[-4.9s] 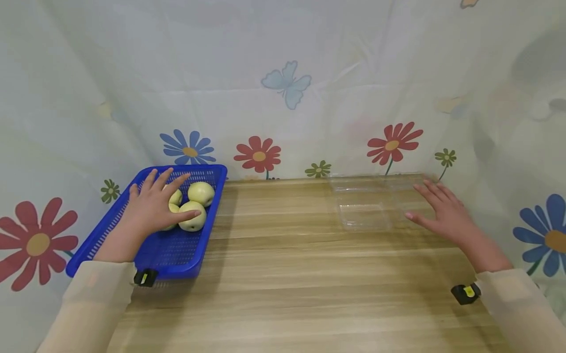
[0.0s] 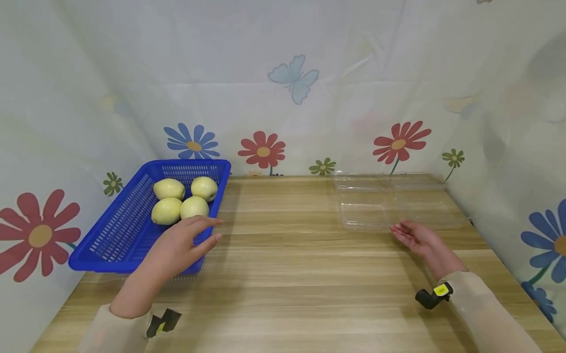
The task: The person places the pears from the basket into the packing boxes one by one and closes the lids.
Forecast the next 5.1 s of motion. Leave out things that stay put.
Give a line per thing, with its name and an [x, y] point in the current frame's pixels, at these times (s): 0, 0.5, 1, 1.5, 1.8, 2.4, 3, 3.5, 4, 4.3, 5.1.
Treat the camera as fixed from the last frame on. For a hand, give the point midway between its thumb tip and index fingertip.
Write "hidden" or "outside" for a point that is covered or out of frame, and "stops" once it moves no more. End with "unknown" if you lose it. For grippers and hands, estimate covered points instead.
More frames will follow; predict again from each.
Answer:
clear plastic clamshell box: [362, 201] [359, 203] [354, 206] [350, 207] [348, 207] [339, 208] [328, 209] [320, 211] [312, 213] [309, 213] [300, 216]
right hand: [389, 220] [387, 224] [383, 226] [379, 228] [376, 229] [367, 230] [355, 233] [344, 234] [335, 234] [332, 236] [324, 241]

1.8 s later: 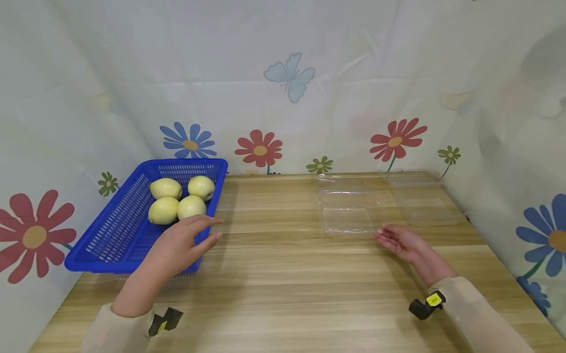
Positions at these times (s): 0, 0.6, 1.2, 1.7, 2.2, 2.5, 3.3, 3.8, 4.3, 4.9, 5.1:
clear plastic clamshell box: [345, 205] [336, 206] [325, 207] [317, 209] [309, 211] [306, 211] [298, 214] stops
right hand: [373, 226] [364, 228] [352, 230] [341, 232] [333, 232] [329, 234] [321, 239] stops

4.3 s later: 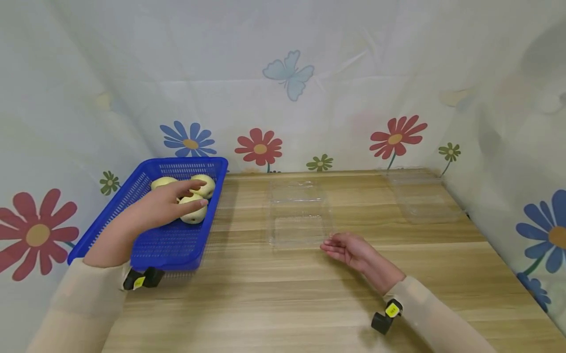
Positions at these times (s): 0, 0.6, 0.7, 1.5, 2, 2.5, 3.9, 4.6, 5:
pale yellow pear: [193, 209] [193, 209] [193, 209] [193, 209] [193, 209] [193, 208] [195, 207] [197, 203] [196, 196]
left hand: [204, 193] [190, 181] [188, 181] [187, 191] [184, 197] [189, 200] [195, 198] [198, 194] [195, 187]

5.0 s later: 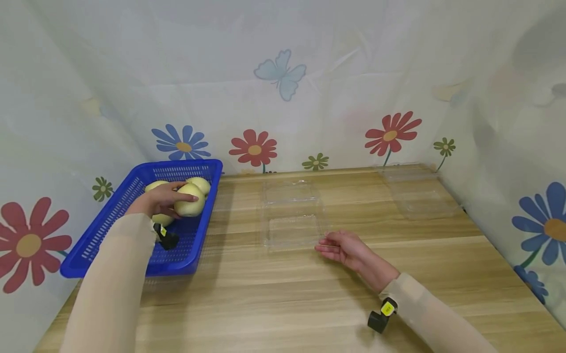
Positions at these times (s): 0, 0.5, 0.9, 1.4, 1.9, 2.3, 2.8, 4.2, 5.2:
pale yellow pear: [189, 200] [185, 190] [185, 181] [190, 176] [199, 172] [207, 170] [218, 168] [257, 182] [285, 194]
left hand: [189, 190] [185, 181] [184, 171] [189, 164] [200, 160] [206, 159] [216, 156] [253, 172] [280, 185]

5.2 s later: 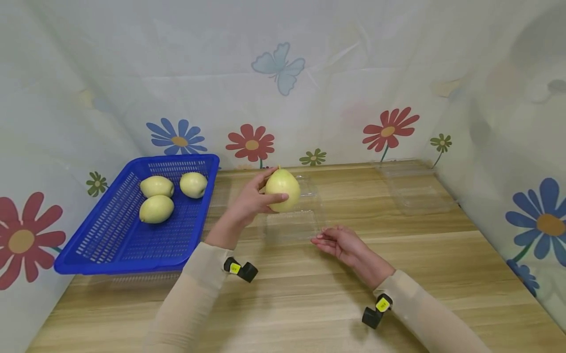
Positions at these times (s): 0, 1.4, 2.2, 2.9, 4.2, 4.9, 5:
pale yellow pear: [282, 190] [306, 210] [307, 216] stops
left hand: [278, 181] [302, 199] [305, 206] [306, 208] [305, 211] stops

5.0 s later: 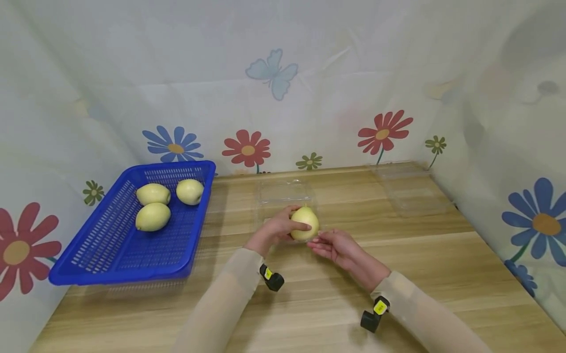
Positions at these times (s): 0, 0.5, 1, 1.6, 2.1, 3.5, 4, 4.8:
left hand: [301, 216] [301, 216] [301, 215] [299, 215] [295, 215] [274, 192] [233, 169] [189, 171]

